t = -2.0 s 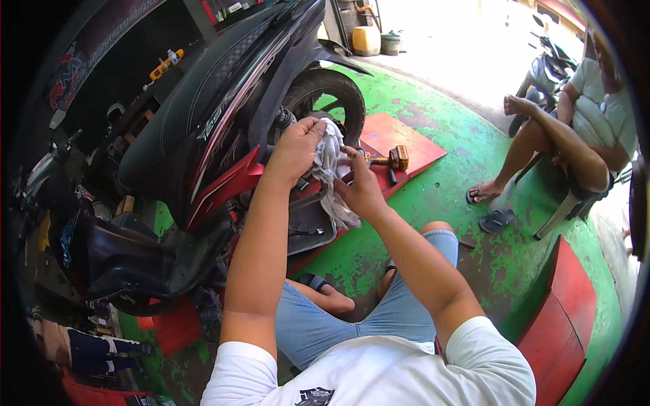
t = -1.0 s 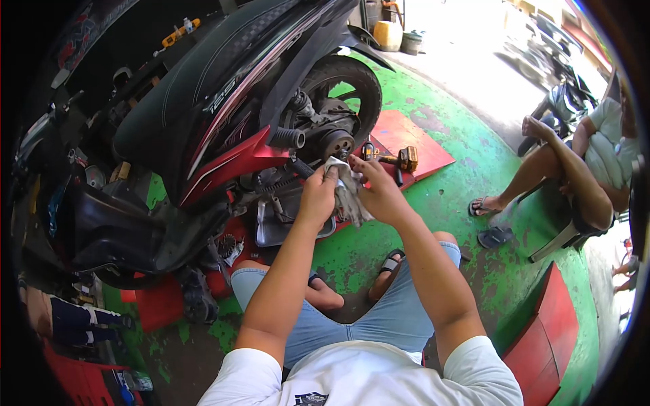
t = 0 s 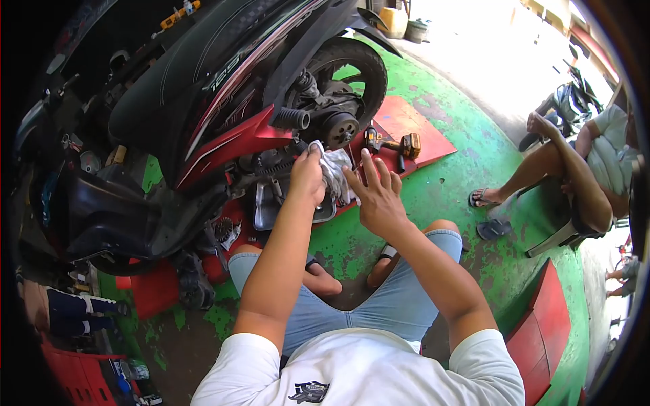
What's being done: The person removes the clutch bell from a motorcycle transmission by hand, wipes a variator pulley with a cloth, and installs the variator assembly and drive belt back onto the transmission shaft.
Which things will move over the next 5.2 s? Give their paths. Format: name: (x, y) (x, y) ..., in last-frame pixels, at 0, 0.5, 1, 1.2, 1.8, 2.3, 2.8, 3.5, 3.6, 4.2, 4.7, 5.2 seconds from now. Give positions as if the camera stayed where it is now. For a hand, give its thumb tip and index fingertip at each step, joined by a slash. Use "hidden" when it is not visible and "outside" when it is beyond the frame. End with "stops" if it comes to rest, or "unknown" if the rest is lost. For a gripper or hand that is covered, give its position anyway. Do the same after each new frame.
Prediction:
dirty white cloth: (334, 171) (351, 172) (370, 156) (380, 171) (385, 180) (368, 215) (387, 207) (367, 157) (374, 156) (373, 151) (331, 200) (357, 166)
left hand: (318, 145)/(328, 143) (332, 146)/(338, 141) (384, 160)/(384, 144) (403, 186)/(403, 165) (390, 181)/(389, 165) (368, 205)/(370, 193) (354, 175)/(365, 168) (301, 150)/(359, 142) (286, 150)/(347, 139) (287, 139)/(347, 133) (294, 139)/(318, 135) (328, 158)/(355, 147)
right hand: (367, 201)/(349, 170) (360, 203)/(352, 165) (422, 147)/(368, 143) (426, 147)/(384, 144) (406, 148)/(411, 147) (422, 157)/(415, 147) (406, 170)/(378, 145) (370, 150)/(370, 134) (381, 146)/(377, 132) (376, 149)/(372, 131) (327, 216)/(325, 190) (357, 183)/(362, 158)

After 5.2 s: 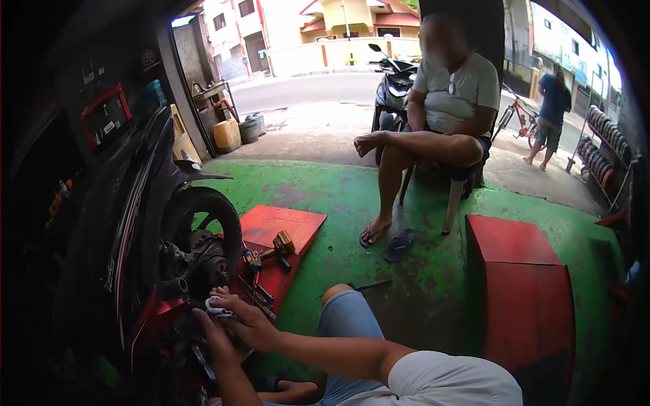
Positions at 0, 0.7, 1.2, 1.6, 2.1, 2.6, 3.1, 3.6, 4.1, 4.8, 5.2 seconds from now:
dirty white cloth: (218, 307) (237, 326) (260, 279) (249, 288) (265, 321) (271, 272) (270, 280) stops
left hand: (198, 312)/(217, 290) (233, 318)/(201, 287) (201, 309)/(203, 301) (177, 309)/(201, 283) (190, 318)/(208, 298) (156, 388)/(155, 380) outside (220, 395)/(222, 395) (206, 393)/(203, 398) (191, 382)/(182, 386) (193, 386)/(185, 386)
right hand: (225, 318)/(215, 301) (239, 310)/(227, 304) (264, 255)/(248, 258) (241, 273)/(234, 265) (245, 320)/(237, 313) (253, 274)/(253, 263) (257, 287)/(257, 276) (244, 294)/(246, 282) (249, 299)/(252, 287) (250, 303)/(252, 292) (256, 301)/(254, 291)

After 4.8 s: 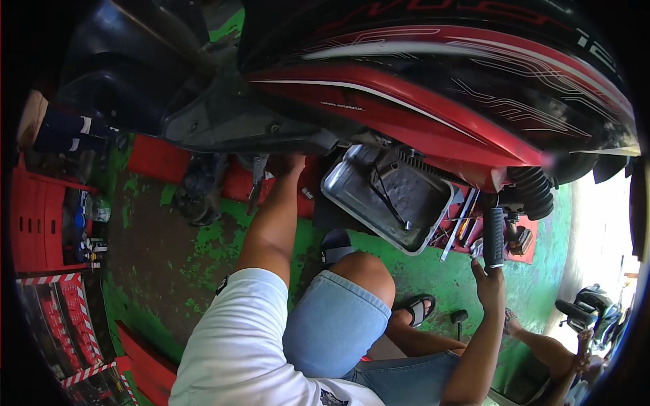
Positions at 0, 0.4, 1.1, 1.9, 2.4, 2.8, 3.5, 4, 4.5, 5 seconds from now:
round metal variator pulley: hidden hidden (302, 173) (422, 234) (449, 238) (463, 245) (447, 261) (436, 240) (422, 175) (419, 165)
small metal bushing: hidden hidden hidden hidden (384, 220) (357, 196) (380, 166) (392, 155) hidden hidden
left hand: (303, 147)/(288, 134) (298, 152)/(291, 138) (290, 171)/(292, 166) (400, 223)/(426, 223) (375, 212)/(380, 211) (360, 195)/(359, 191) (387, 179)/(378, 175) (402, 156)/(397, 161) (388, 156)/(386, 157) (379, 150)/(404, 171)
right hand: (476, 264)/(488, 256) (479, 269)/(488, 259) (479, 266)/(489, 258) (442, 243)/(439, 242) (469, 244)/(468, 238) (488, 248)/(481, 245) (469, 248)/(466, 246) (452, 233)/(455, 216) (444, 165)/(443, 156) (438, 157)/(439, 148)

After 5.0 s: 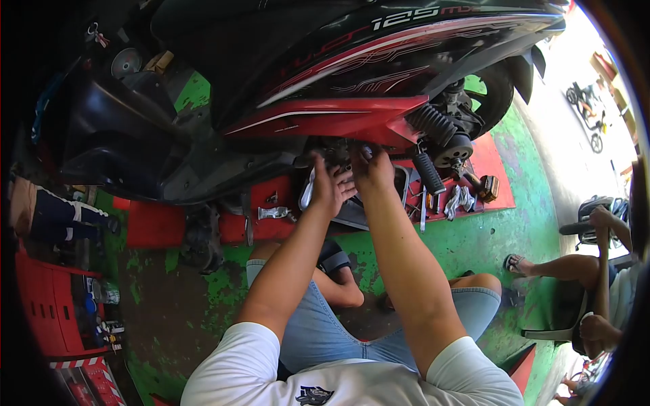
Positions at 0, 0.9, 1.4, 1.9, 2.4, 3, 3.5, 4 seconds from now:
left hand: (325, 154)/(351, 164) (325, 146)/(355, 146) (339, 143)/(362, 139) (339, 139)/(364, 145) (345, 138)/(367, 144) (351, 138)/(368, 141) (343, 142)/(355, 141) (345, 141)/(356, 143)
right hand: (367, 142)/(368, 137) (387, 134)/(384, 132) (381, 138)/(376, 134) (381, 138)/(373, 136) (385, 140)/(377, 137) (389, 141)/(382, 137) (381, 143)/(380, 140) (386, 139)/(381, 140)

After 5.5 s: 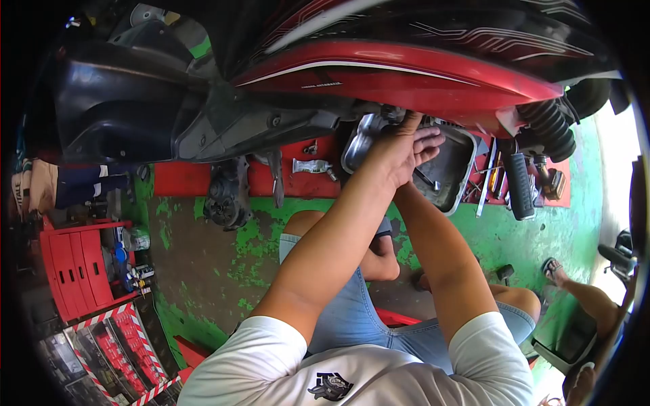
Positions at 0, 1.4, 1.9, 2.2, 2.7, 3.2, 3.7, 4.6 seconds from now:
left hand: (411, 107)/(421, 118) (408, 98)/(427, 117) (410, 99)/(426, 116) (401, 97)/(425, 113) (403, 102)/(418, 113) (409, 112)/(421, 123) (408, 107)/(423, 118) (409, 104)/(411, 106)
right hand: (390, 151)/(392, 130) (417, 120)/(429, 120) (416, 118)/(429, 121) (415, 119)/(430, 123) (417, 119)/(429, 123) (469, 122)/(468, 121) (470, 105)/(466, 105) (469, 106)/(466, 105)

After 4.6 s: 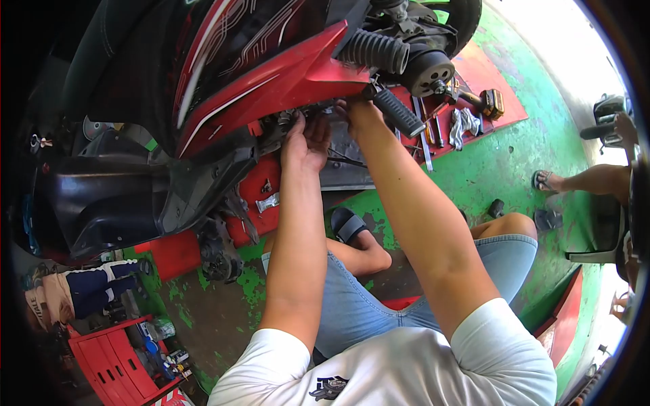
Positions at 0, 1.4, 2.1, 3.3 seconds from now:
left hand: (297, 112)/(305, 113) (301, 113)/(319, 108) (294, 116)/(306, 115) (294, 113)/(310, 112)
right hand: (343, 85)/(345, 86) (362, 74)/(363, 79) (354, 77)/(347, 87) (347, 84)/(343, 85)

